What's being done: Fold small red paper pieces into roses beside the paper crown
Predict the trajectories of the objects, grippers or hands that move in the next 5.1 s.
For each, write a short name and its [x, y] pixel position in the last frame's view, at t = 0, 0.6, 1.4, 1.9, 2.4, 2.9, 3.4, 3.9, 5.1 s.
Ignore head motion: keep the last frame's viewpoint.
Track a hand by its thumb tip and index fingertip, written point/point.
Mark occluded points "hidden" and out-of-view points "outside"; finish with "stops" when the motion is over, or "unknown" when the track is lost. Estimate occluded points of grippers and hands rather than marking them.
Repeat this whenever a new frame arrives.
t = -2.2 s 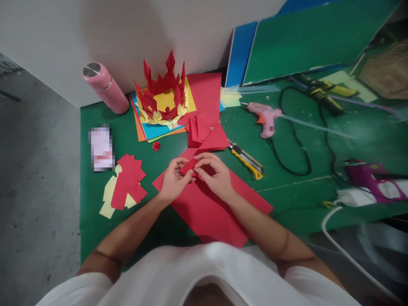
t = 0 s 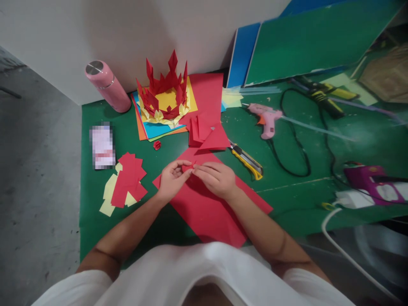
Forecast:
left hand: [194, 170]/[189, 164] [195, 171]/[180, 161] [195, 172]/[180, 161] [196, 174]/[183, 164] [195, 173]/[181, 162] stops
right hand: [196, 174]/[190, 174] [193, 168]/[196, 169] [198, 167]/[198, 165] [197, 168]/[196, 172] [197, 170]/[195, 171] [201, 173]/[192, 170] [203, 172]/[191, 169] [194, 169]/[196, 166] [195, 169]/[200, 172]

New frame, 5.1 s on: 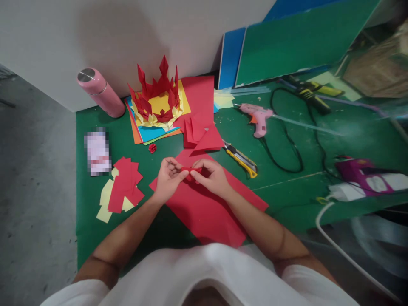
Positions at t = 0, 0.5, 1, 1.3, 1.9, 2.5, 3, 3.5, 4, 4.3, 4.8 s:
small folded red paper piece: [189, 173] [188, 172] [184, 166] [185, 166] [187, 166] [186, 167] [185, 167] [185, 167] [188, 169] stops
left hand: [190, 171]/[175, 165] [190, 169]/[187, 177] [185, 164]/[184, 165] [189, 166]/[187, 164] [190, 169]/[191, 164] [192, 170]/[189, 166] [190, 168]/[179, 163] [194, 174]/[185, 166] [192, 175]/[186, 163] [188, 170]/[186, 162] [190, 171]/[189, 164]
right hand: [191, 170]/[195, 174] [194, 171]/[190, 172] [192, 171]/[186, 170] [191, 168]/[190, 169] [191, 166]/[195, 171] [191, 168]/[196, 170] [189, 168]/[194, 171] [190, 168]/[197, 169] [191, 169]/[188, 163] [192, 166]/[193, 157] [192, 167]/[193, 168]

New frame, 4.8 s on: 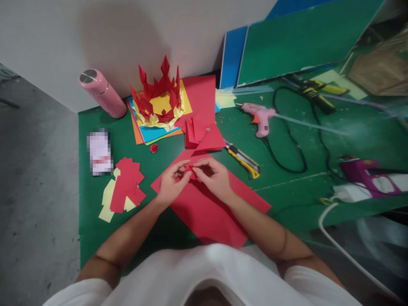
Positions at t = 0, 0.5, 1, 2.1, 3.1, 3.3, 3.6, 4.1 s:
left hand: [192, 172]/[190, 164] [192, 170]/[189, 169] [189, 170]/[189, 167] [191, 171]/[186, 166] [190, 169]/[181, 167] stops

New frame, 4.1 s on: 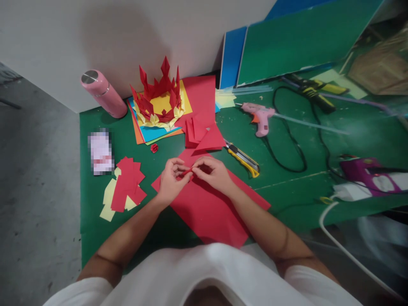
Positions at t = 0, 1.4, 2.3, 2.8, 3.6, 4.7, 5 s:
left hand: [193, 173]/[181, 164] [190, 169]/[187, 167] [193, 172]/[189, 170] [195, 174]/[182, 169] [191, 171]/[179, 166] [192, 171]/[178, 164] [189, 170]/[175, 166]

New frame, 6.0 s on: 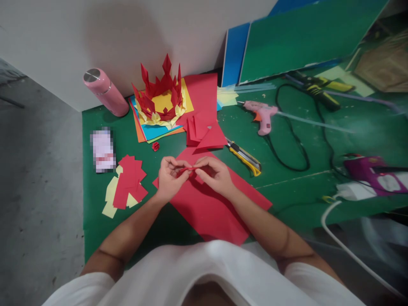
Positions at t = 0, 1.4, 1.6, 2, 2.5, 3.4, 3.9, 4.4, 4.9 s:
left hand: [192, 169]/[174, 165] [194, 170]/[177, 164] [194, 170]/[177, 164] [196, 174]/[180, 167] [194, 173]/[179, 164] [190, 167]/[184, 165] [191, 166]/[189, 163] [194, 171]/[192, 171] [194, 171]/[190, 170]

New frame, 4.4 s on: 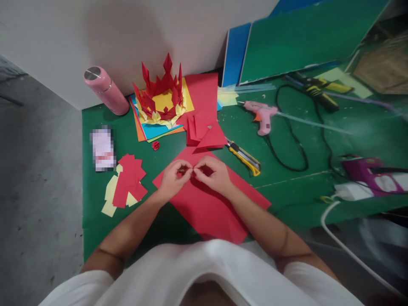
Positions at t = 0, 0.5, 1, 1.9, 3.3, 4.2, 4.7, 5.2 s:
small folded red paper piece: [193, 173] [195, 173] [195, 176] [193, 175] [195, 172] [195, 169] [195, 170] [191, 164]
left hand: [194, 170]/[192, 170] [195, 170]/[190, 169] [195, 171]/[194, 172] [194, 169]/[190, 171] [196, 171]/[189, 170] [192, 168]/[191, 166] [195, 170]/[190, 168] [189, 164]/[186, 163]
right hand: [195, 168]/[197, 172] [195, 169]/[193, 168] [195, 171]/[195, 170] [194, 170]/[197, 173] [194, 171]/[198, 169] [194, 169]/[197, 167] [194, 168]/[198, 165] [194, 163]/[198, 163]

